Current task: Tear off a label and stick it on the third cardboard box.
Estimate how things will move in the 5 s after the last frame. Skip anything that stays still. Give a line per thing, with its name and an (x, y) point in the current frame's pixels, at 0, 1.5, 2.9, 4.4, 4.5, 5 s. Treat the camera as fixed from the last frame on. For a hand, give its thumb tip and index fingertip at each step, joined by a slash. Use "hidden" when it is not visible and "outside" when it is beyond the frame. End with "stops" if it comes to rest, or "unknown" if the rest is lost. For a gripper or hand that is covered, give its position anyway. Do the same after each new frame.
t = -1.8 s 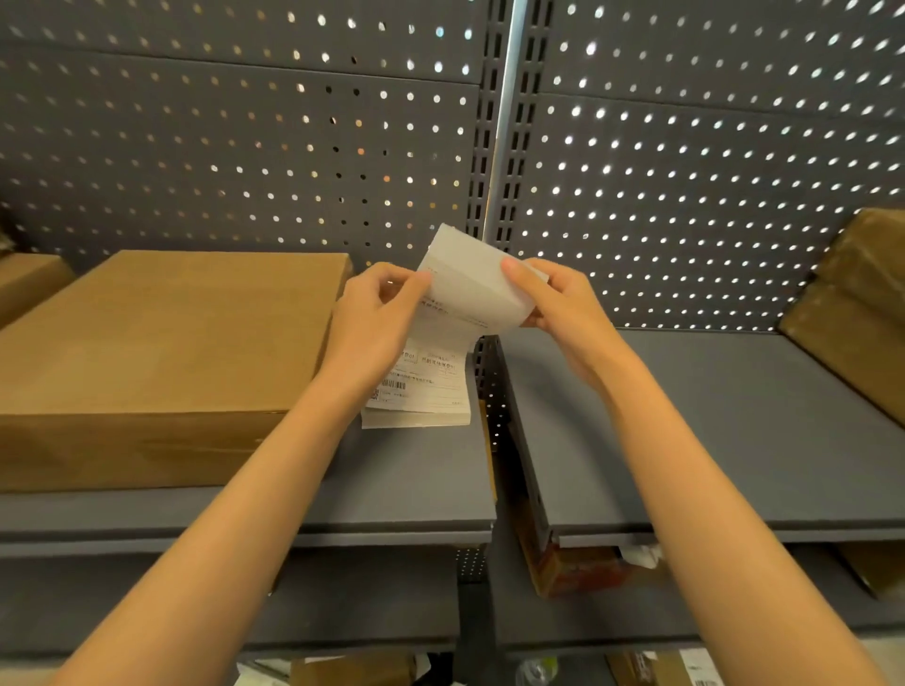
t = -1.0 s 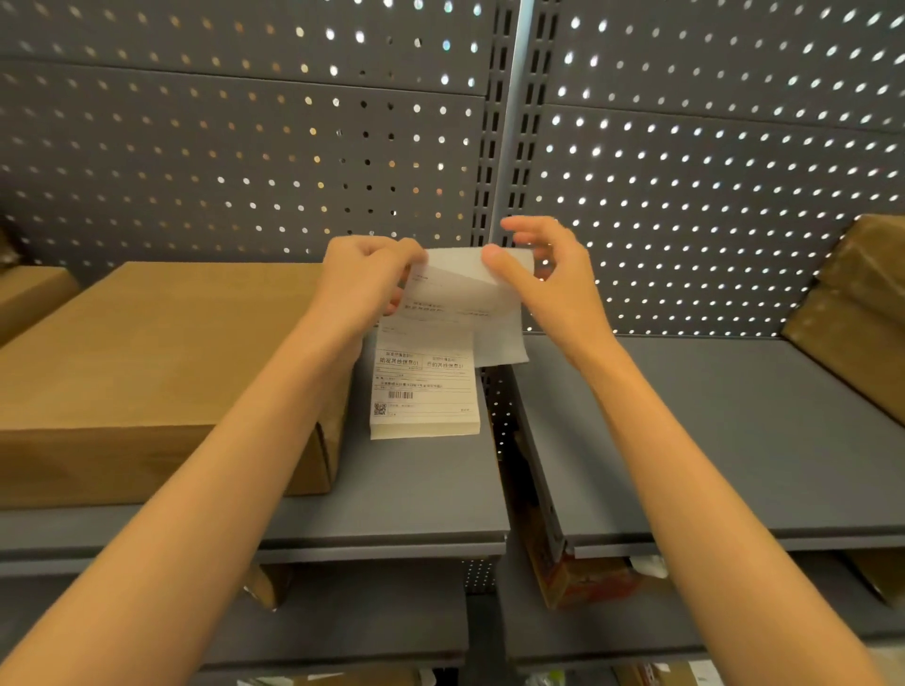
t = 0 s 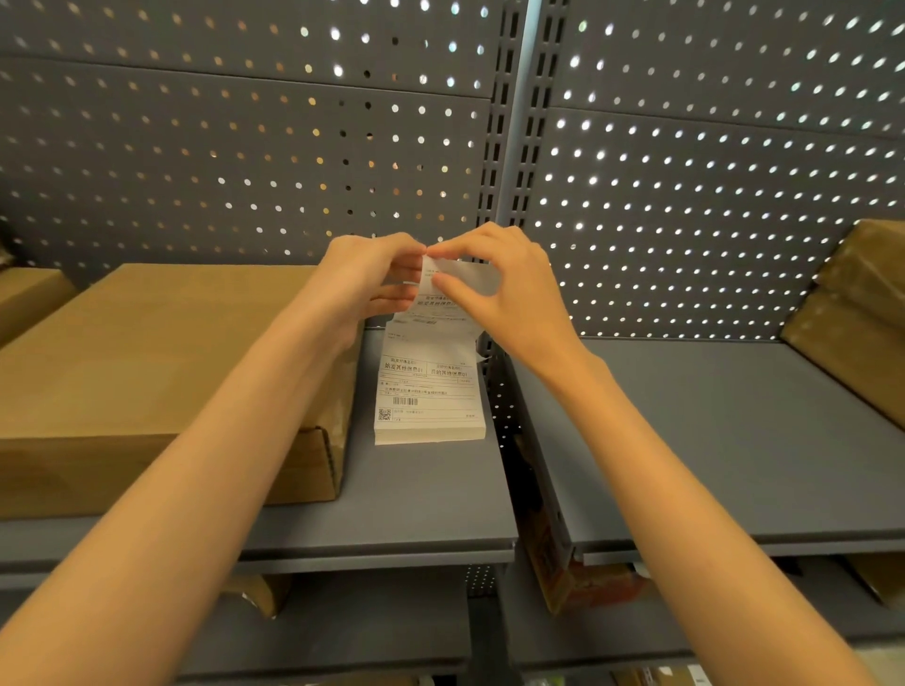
white shipping label: (447, 297) (436, 293) (449, 300) (556, 301) (562, 313) (535, 307)
left hand: (426, 244)/(429, 259) (420, 235)/(429, 250) (389, 250)/(385, 284) (374, 264)/(368, 284) (373, 264)/(367, 287) (374, 244)/(370, 263)
right hand: (432, 271)/(426, 248) (431, 266)/(430, 257) (494, 278)/(492, 274) (616, 267)/(626, 266) (622, 265)/(633, 267) (599, 272)/(610, 271)

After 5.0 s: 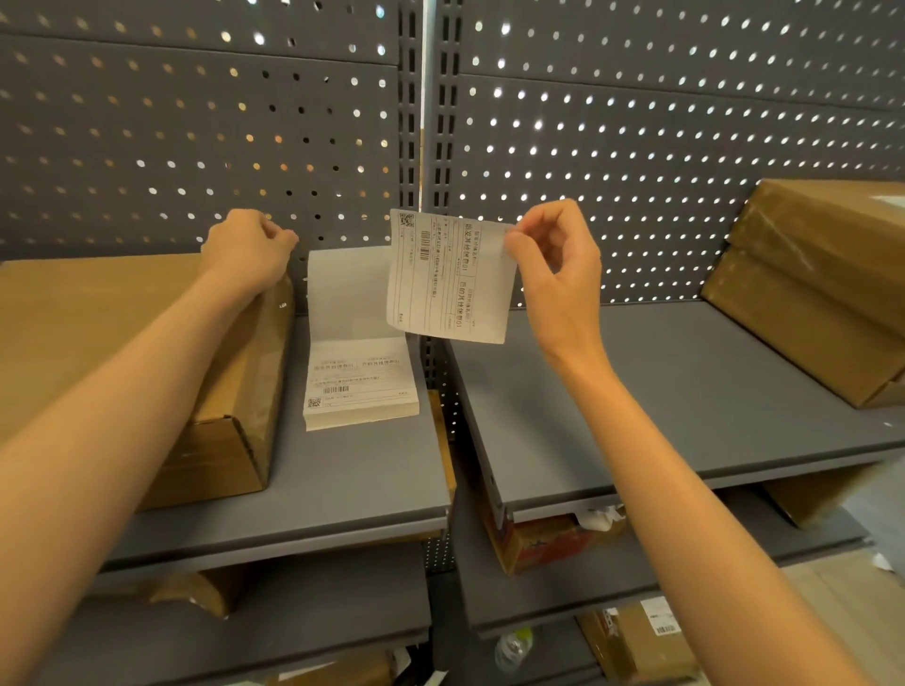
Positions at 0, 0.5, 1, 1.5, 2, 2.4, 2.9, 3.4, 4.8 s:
white shipping label: (451, 277) (406, 225) (366, 275) (345, 305) (211, 218) (40, 213) (25, 236) (62, 278) (101, 314)
left hand: (290, 225)/(289, 245) (274, 115)/(317, 169) (354, 191)/(343, 163) (328, 224)/(331, 232) (132, 158)/(143, 171) outside outside outside (37, 291)/outside
right hand: (510, 238)/(517, 236) (486, 213)/(491, 212) (405, 206)/(411, 194) (350, 218)/(348, 203) (264, 203)/(304, 156) (153, 237)/(158, 225) (133, 262)/(107, 203) (146, 289)/(141, 242) (167, 300)/(166, 283)

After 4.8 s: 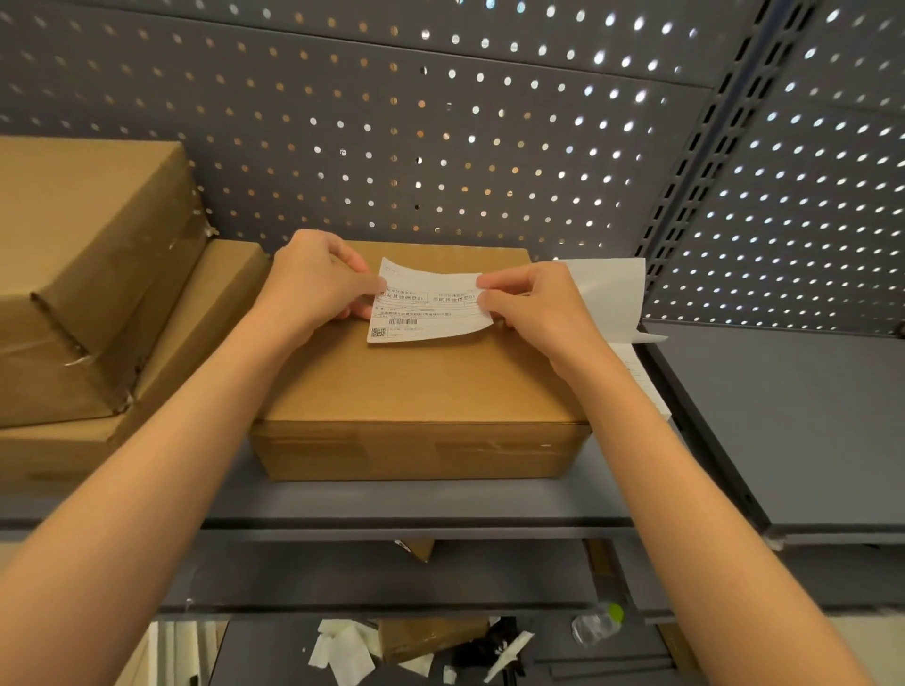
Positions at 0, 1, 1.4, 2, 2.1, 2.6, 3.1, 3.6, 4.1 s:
white shipping label: (430, 304) (423, 313) (419, 316) (414, 316) (415, 317) (422, 316) (427, 315) (429, 324) (428, 324)
left hand: (385, 279)/(369, 276) (383, 291)/(371, 298) (393, 256)/(391, 263) (390, 302)/(390, 282) (379, 299)/(380, 290) (391, 330)/(401, 290) (420, 359)/(443, 304) (382, 361)/(393, 308) (360, 343)/(351, 302)
right hand: (483, 298)/(473, 281) (487, 308)/(481, 312) (458, 255)/(461, 292) (448, 294)/(449, 305) (458, 297)/(460, 325) (424, 339)/(432, 302) (404, 364)/(415, 310) (456, 369)/(466, 321) (495, 349)/(505, 316)

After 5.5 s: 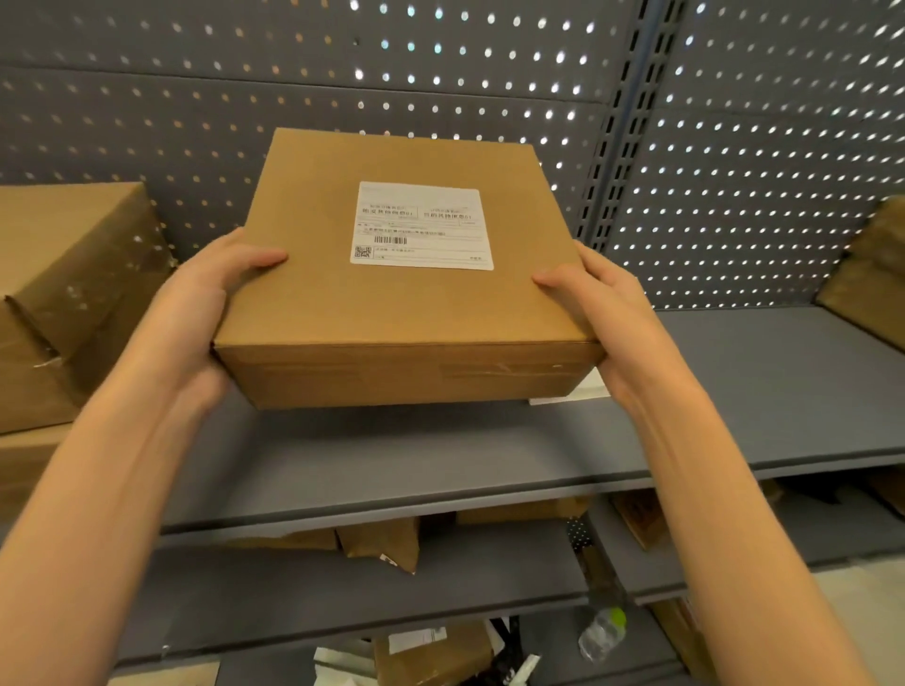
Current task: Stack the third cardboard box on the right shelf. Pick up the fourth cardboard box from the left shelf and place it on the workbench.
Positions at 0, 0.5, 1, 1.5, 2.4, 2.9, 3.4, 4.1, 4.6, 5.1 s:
white shipping label: (421, 226) (655, 190) outside outside outside outside outside outside stops
flat brown cardboard box: (407, 269) (692, 244) outside outside outside outside outside outside stops
left hand: (285, 246)/(297, 219) (544, 215)/(563, 182) outside outside outside outside outside outside outside outside
right hand: (536, 268)/(526, 240) (820, 255)/(801, 224) outside outside outside outside outside outside outside outside

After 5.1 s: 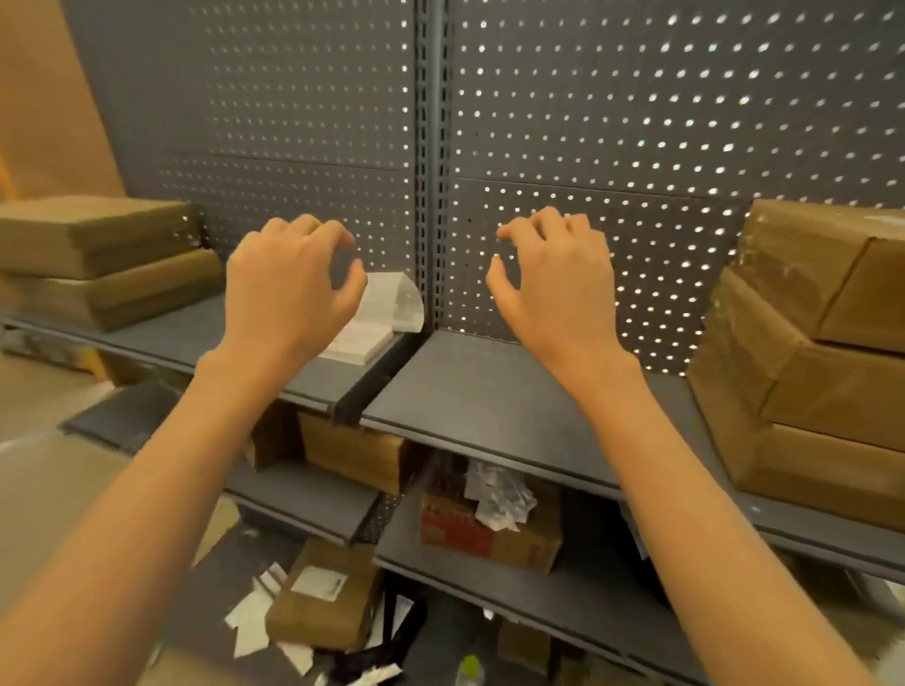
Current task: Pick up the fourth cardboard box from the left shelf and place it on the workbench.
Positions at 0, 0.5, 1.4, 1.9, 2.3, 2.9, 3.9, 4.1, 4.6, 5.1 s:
flat brown cardboard box: (92, 233) (92, 233) (92, 233) (92, 233) (93, 244) (79, 229) (228, 271) (244, 297) (254, 311) (249, 309)
left hand: (359, 252)/(344, 236) (57, 249)/(50, 241) outside outside outside outside (127, 234)/(147, 234) (153, 261)/(167, 257) (169, 276)/(178, 269) (167, 274)/(173, 252)
right hand: (500, 258)/(512, 250) (218, 255)/(232, 248) (36, 196)/(49, 192) (52, 196)/(71, 190) (70, 211)/(109, 193) (64, 200)/(114, 198) (229, 246)/(274, 240) (247, 273)/(291, 266) (261, 293)/(300, 286) (261, 290)/(300, 284)

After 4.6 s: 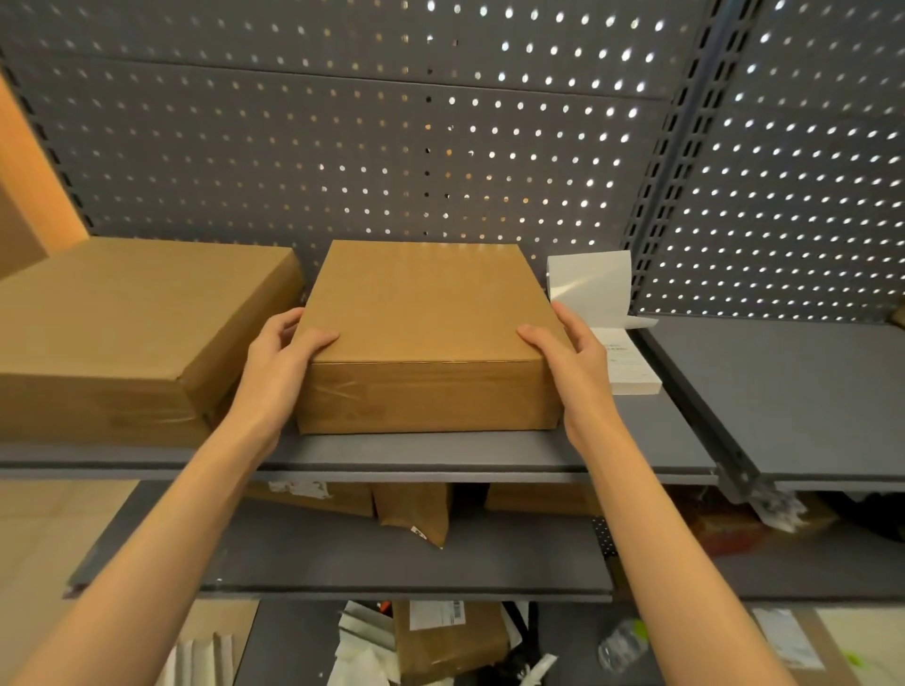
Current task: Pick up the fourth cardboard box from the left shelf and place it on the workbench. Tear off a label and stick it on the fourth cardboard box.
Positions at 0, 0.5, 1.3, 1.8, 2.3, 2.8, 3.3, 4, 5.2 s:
white shipping label: (625, 359) (625, 359) (625, 359) (625, 359) (625, 359) (647, 323) (647, 322) (639, 328) (633, 322)
fanfold label stack with backing strip: (625, 359) (625, 359) (625, 359) (625, 359) (606, 357) (637, 365) (634, 372) (628, 372) (624, 371)
flat brown cardboard box: (428, 339) (431, 340) (392, 340) stops
left hand: (328, 317)/(304, 297) (338, 316)/(307, 269) (545, 285)/(536, 265) (622, 290)/(604, 264) (594, 323)/(564, 297) (607, 259)/(615, 295) (613, 252)/(624, 265) (606, 262)/(621, 270) (585, 259)/(579, 287)
right hand: (524, 322)/(551, 297) (526, 319)/(555, 294) (639, 323)/(635, 301) (613, 329)/(604, 306) (621, 307)/(619, 314) (672, 266)/(662, 265) (637, 260)/(625, 251) (619, 281)/(607, 263) (639, 284)/(627, 281)

